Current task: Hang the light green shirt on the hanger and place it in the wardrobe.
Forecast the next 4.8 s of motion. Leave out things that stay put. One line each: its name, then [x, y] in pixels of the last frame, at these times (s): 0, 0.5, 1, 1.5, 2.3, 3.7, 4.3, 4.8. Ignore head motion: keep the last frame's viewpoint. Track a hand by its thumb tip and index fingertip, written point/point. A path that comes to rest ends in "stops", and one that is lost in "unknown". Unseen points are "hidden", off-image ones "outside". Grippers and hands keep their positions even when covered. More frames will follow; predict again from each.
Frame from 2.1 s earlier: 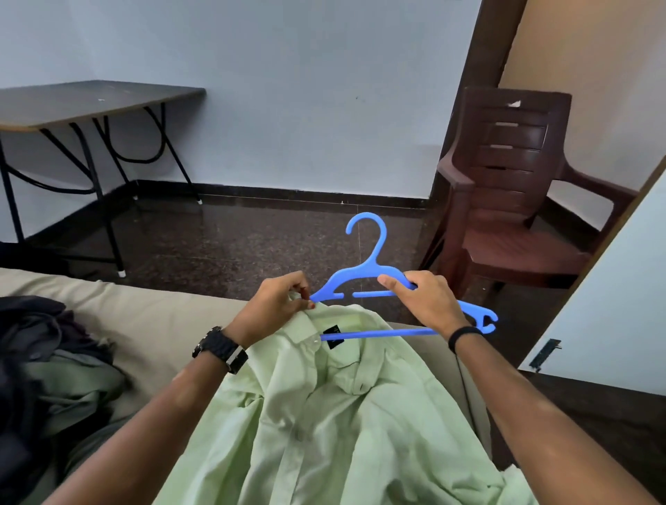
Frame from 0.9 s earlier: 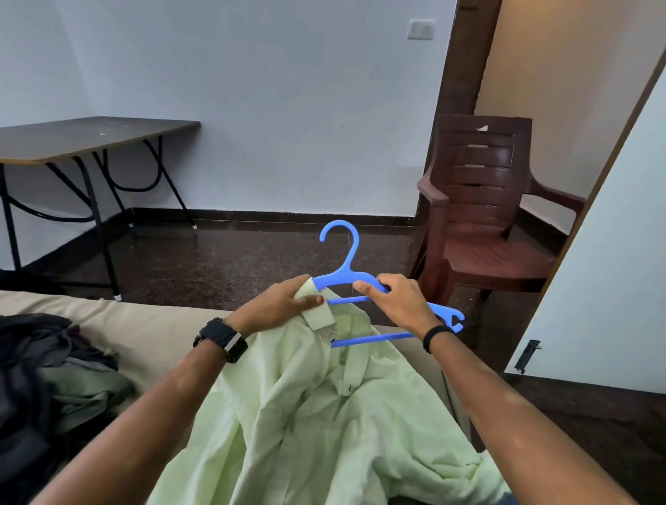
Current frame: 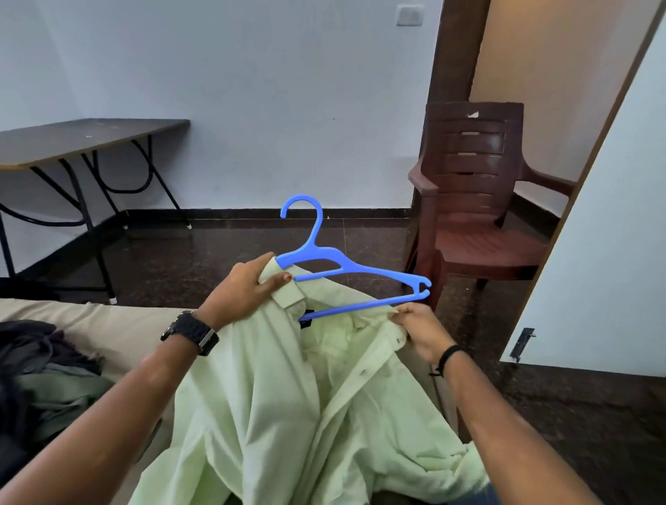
light green shirt: [302, 406] [328, 375] [332, 311] [358, 293] [237, 152] [278, 262] [257, 208] [280, 122]
blue plastic hanger: [314, 253] [340, 215] [373, 67] outside hidden [258, 44] outside outside
left hand: [289, 271]/[283, 277] [326, 229]/[311, 227] [352, 84]/[324, 84] outside/[359, 12] unknown
right hand: [390, 319]/[389, 318] [417, 279]/[414, 285] [467, 174]/[463, 187] [542, 117]/[541, 120] unknown

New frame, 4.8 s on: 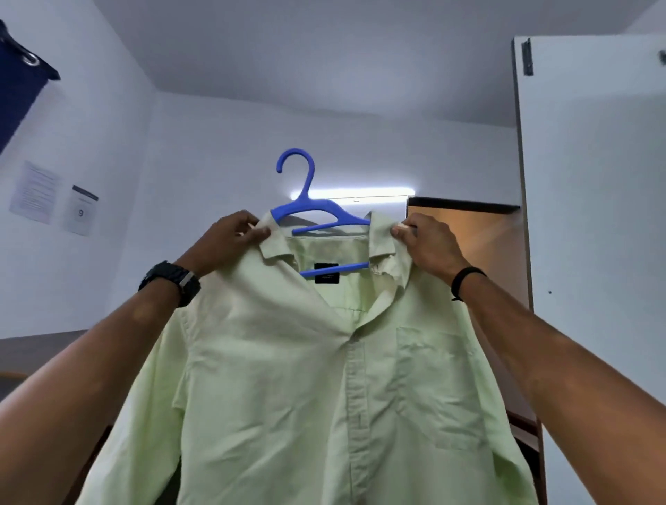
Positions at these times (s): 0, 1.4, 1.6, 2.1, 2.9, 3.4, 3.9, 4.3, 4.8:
light green shirt: [328, 390] [279, 385] [273, 334] outside outside outside outside outside outside
blue plastic hanger: [306, 204] [289, 181] [294, 143] [274, 435] outside stops
left hand: [268, 227]/[260, 231] [245, 203]/[222, 191] [251, 163]/[232, 145] [225, 487]/[236, 471] outside outside outside outside outside
right hand: [392, 224]/[400, 234] [334, 219]/[363, 234] [344, 167]/[362, 186] [324, 465]/[339, 470] outside outside outside outside outside

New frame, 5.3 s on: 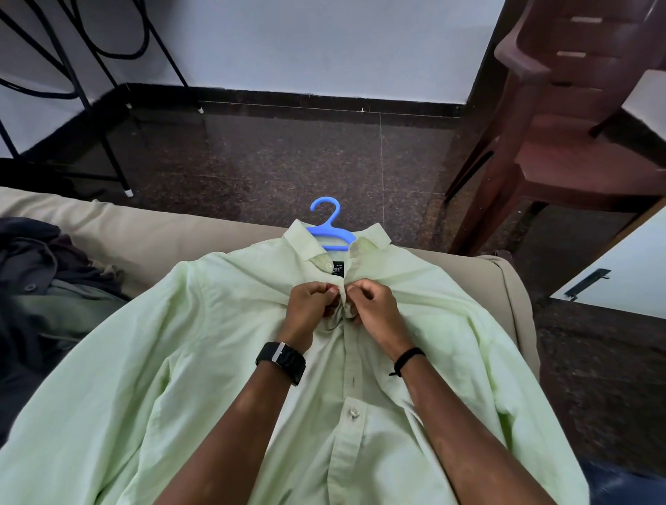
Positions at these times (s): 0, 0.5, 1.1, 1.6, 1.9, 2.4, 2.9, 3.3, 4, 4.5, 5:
light green shirt: [335, 401] [335, 402] [334, 402] [335, 389] [339, 376] stops
left hand: [333, 292]/[342, 297] [334, 294]/[343, 298] [339, 287]/[344, 296] [325, 266]/[326, 267] [332, 261]/[331, 264] [334, 250]/[336, 259] [332, 256]/[340, 259] [331, 256]/[341, 262] [334, 258]/[343, 262] [335, 260]/[342, 263] [347, 249]/[347, 259]
right hand: [349, 287]/[345, 299] [339, 294]/[343, 295] [347, 291]/[346, 294] [357, 262]/[354, 269] [338, 242]/[360, 254] [357, 252]/[353, 256] [342, 256]/[339, 252] [339, 258]/[336, 255] [342, 261]/[339, 257] [340, 259]/[338, 258] [345, 252]/[342, 254]

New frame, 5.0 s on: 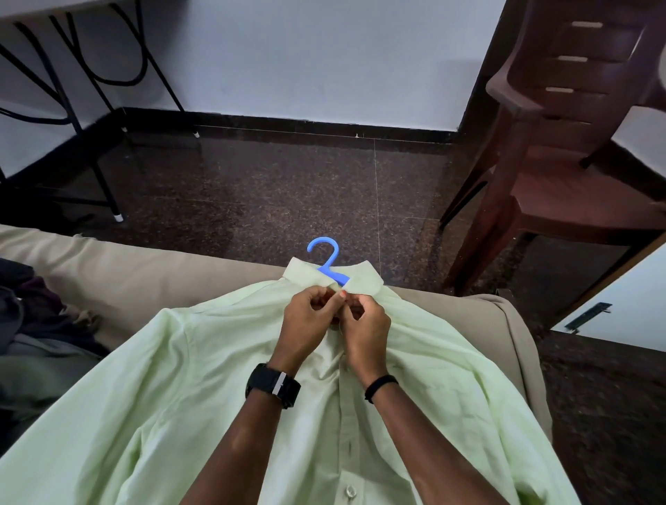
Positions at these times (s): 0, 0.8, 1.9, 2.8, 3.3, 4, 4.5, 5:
light green shirt: [335, 437] [335, 440] [335, 435] [334, 400] [386, 289] hidden hidden hidden
blue plastic hanger: [326, 271] [326, 271] [326, 271] [338, 256] outside hidden hidden hidden
left hand: [342, 293]/[343, 304] [330, 298]/[339, 301] [316, 305]/[315, 304] [318, 262]/[310, 239] [424, 18]/outside unknown
right hand: [341, 296]/[338, 299] [337, 307]/[337, 301] [341, 308]/[352, 307] [391, 288]/[397, 287] [571, 20]/[531, 65] unknown

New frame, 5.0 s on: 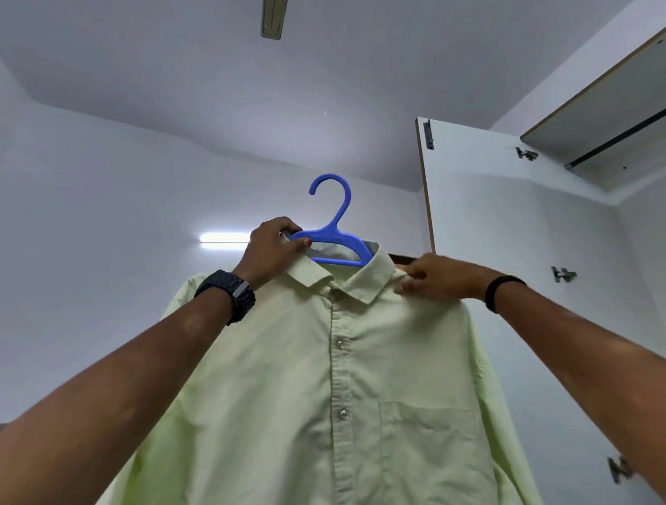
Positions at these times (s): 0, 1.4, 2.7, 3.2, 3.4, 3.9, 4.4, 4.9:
light green shirt: [333, 406] [661, 487] outside outside outside outside outside outside
blue plastic hanger: [330, 234] [592, 300] outside outside outside outside outside outside
left hand: [308, 237]/[303, 237] [523, 362]/[499, 341] outside outside outside outside outside outside
right hand: [394, 287]/[409, 293] outside outside outside outside outside outside outside

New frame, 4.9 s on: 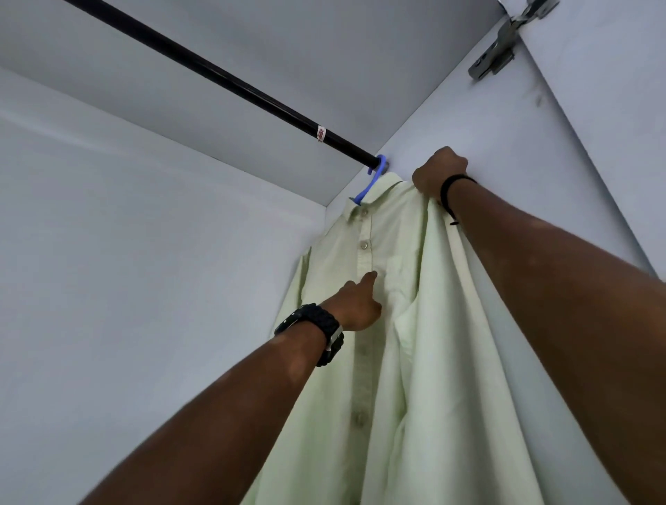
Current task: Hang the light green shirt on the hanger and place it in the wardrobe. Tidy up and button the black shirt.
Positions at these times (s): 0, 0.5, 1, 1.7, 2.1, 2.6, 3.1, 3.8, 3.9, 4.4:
light green shirt: [380, 359] [395, 398] [375, 394] outside outside hidden hidden hidden hidden hidden
left hand: [376, 302]/[373, 268] [398, 331]/[396, 298] [402, 433]/[392, 392] unknown
right hand: [425, 166]/[425, 171] [451, 231]/[457, 193] [564, 286]/[517, 241] unknown

